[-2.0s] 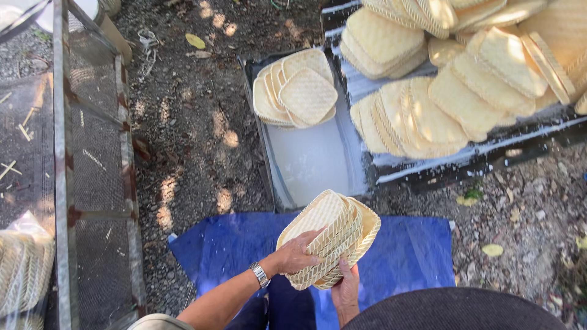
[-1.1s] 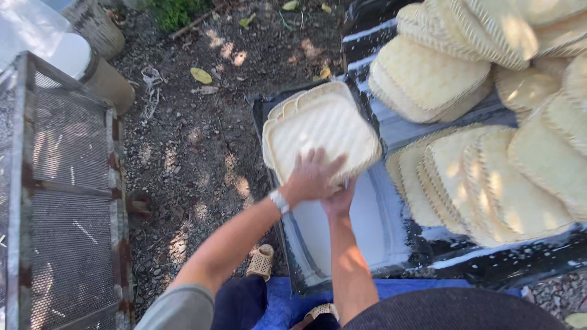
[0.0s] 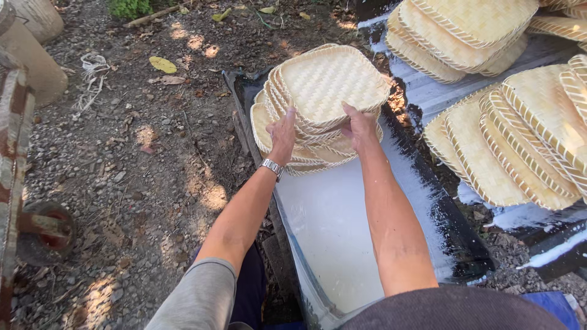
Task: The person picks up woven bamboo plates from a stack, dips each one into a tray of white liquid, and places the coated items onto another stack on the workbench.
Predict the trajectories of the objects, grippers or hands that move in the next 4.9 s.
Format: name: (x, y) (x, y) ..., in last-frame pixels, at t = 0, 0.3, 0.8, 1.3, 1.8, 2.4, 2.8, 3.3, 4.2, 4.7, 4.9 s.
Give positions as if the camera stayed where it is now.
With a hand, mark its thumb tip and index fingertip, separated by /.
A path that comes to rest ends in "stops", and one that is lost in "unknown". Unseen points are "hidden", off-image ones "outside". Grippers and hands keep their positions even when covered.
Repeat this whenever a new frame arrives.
stack of woven bamboo plates: (330, 89) (326, 87) (326, 79) (335, 77) (339, 73) (400, 168) (395, 223) (366, 240) (339, 223) (335, 228) (336, 234)
left hand: (294, 120)/(292, 113) (306, 114)/(293, 123) (307, 112)/(282, 114) (304, 119)/(300, 116) (311, 113)/(293, 108) (320, 135)/(323, 132) (355, 204)/(356, 202) (341, 218)/(336, 215) (318, 197)/(323, 191) (331, 191)/(318, 190) (333, 195)/(324, 193)
right hand: (344, 105)/(347, 108) (337, 105)/(343, 110) (335, 112)/(343, 102) (338, 108)/(352, 100) (349, 114)/(352, 103) (429, 216)/(419, 187) (435, 255)/(421, 237) (406, 246)/(405, 245) (374, 236)/(370, 248) (367, 245)/(362, 248) (370, 249)/(365, 253)

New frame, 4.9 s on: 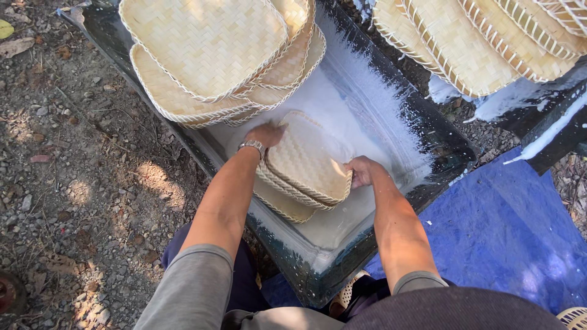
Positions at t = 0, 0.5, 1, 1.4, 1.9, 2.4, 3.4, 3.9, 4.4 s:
stack of woven bamboo plates: (305, 163) (308, 162) (312, 153) (333, 141) (337, 139) (332, 134) (337, 160) (345, 158) (336, 176)
left hand: (286, 125)/(276, 125) (277, 135)/(259, 138) (285, 127)/(270, 132) (300, 128)/(288, 124) (331, 125)/(315, 98) (323, 130)/(329, 101) (292, 164)/(294, 131) (306, 153)/(306, 136) (299, 175)/(290, 162)
right hand: (342, 164)/(339, 169) (343, 151)/(334, 157) (347, 145)/(337, 146) (365, 141)/(361, 131) (358, 151)/(351, 146) (350, 145)/(382, 131) (340, 155)/(341, 137) (360, 144)/(367, 125) (353, 156)/(365, 132)

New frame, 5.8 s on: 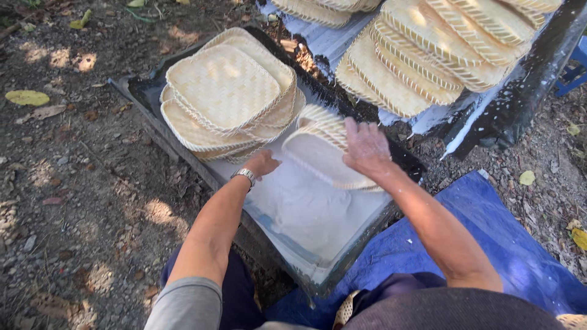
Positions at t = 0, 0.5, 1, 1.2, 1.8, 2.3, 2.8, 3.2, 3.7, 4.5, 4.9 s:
stack of woven bamboo plates: (330, 149) (337, 141) (334, 135) (342, 120) outside hidden hidden hidden hidden hidden hidden
stack of woven bamboo plates: (224, 87) (224, 87) (224, 87) (224, 87) (224, 87) (224, 87) (224, 87) (225, 83) (239, 82) (264, 89) (278, 95)
left hand: (282, 161)/(271, 154) (286, 177)/(276, 165) (287, 177)/(277, 165) (286, 174)/(277, 163) (280, 175)/(276, 169) (283, 158)/(279, 147) (205, 93)/(177, 80) (217, 107)/(197, 103) (228, 112)/(185, 114) (230, 114)/(226, 96) (239, 108)/(242, 103)
right hand: (351, 153)/(351, 123) (372, 160)/(362, 122) (376, 164)/(368, 127) (387, 157)/(386, 120) outside (301, 10)/outside (286, 108)/(299, 102) (275, 91)/(287, 90) (267, 94)/(277, 88) (320, 85)/(306, 87) (324, 100)/(313, 97)

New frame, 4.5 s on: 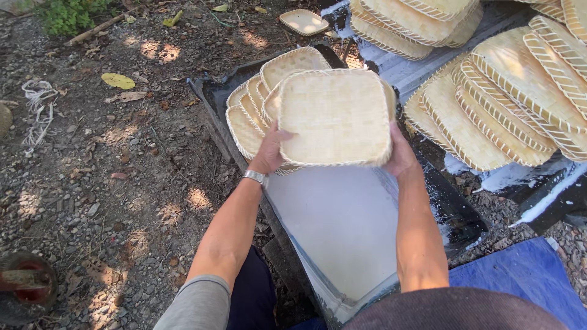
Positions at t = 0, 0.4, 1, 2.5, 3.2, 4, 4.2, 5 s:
stack of woven bamboo plates: (335, 117) (348, 125) (306, 105) (364, 226) (346, 220) (350, 214) (350, 217) (365, 217)
single woven bamboo plate: hidden hidden hidden (346, 154) (346, 154) (346, 154) (357, 160) (353, 132)
left hand: (294, 135)/(294, 114) (303, 129)/(307, 123) (283, 124)/(279, 126) (336, 205)/(330, 203) (313, 198)/(314, 191) (326, 194)/(322, 184) (339, 182)/(339, 171) (326, 139)/(326, 123)
right hand: (394, 123)/(376, 119) (394, 138)/(381, 131) (331, 118)/(335, 115) (387, 234)/(386, 227) (365, 232)/(365, 232) (366, 235)/(365, 235) (369, 234)/(372, 235) (386, 218)/(393, 217)

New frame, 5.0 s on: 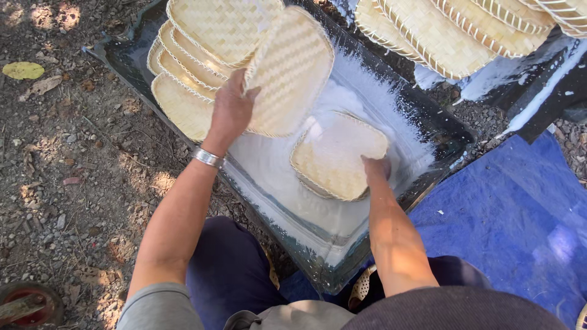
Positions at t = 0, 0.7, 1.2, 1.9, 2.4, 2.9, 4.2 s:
stack of woven bamboo plates: (338, 156) (318, 144) (307, 145) (331, 152) (308, 150) (314, 150) (342, 144)
single woven bamboo plate: (288, 73) (217, 22) stops
left hand: (257, 92)/(249, 73) (278, 131)/(270, 118) (278, 138)/(249, 139) (285, 172)/(287, 164) (267, 149)/(258, 160) (272, 140)/(262, 145) (297, 158)/(284, 149)
right hand: (360, 152)/(367, 148) (355, 146)/(362, 145) (335, 160)/(361, 144) (365, 133)/(376, 123) (352, 153)/(360, 144) (355, 157)/(362, 148) (335, 133)/(346, 113)

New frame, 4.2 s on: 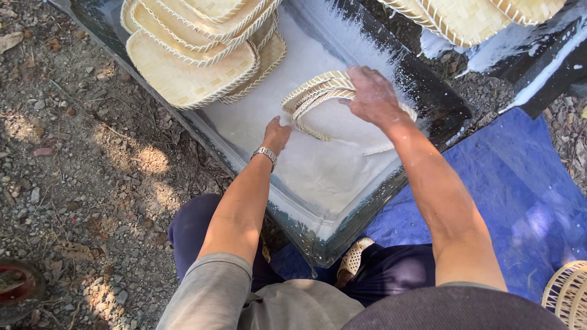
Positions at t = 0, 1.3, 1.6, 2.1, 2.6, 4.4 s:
stack of woven bamboo plates: (344, 112) (332, 141) (328, 139) (328, 127) (357, 116) hidden
left hand: (293, 126)/(279, 116) (298, 139)/(283, 142) (295, 133)/(275, 143) (281, 124)/(292, 135) (290, 114)/(287, 113) (270, 108)/(258, 99)
right hand: (337, 100)/(350, 77) (351, 120)/(376, 110) (350, 117)/(349, 120) (348, 110)/(357, 98) (375, 115)/(372, 82) unknown

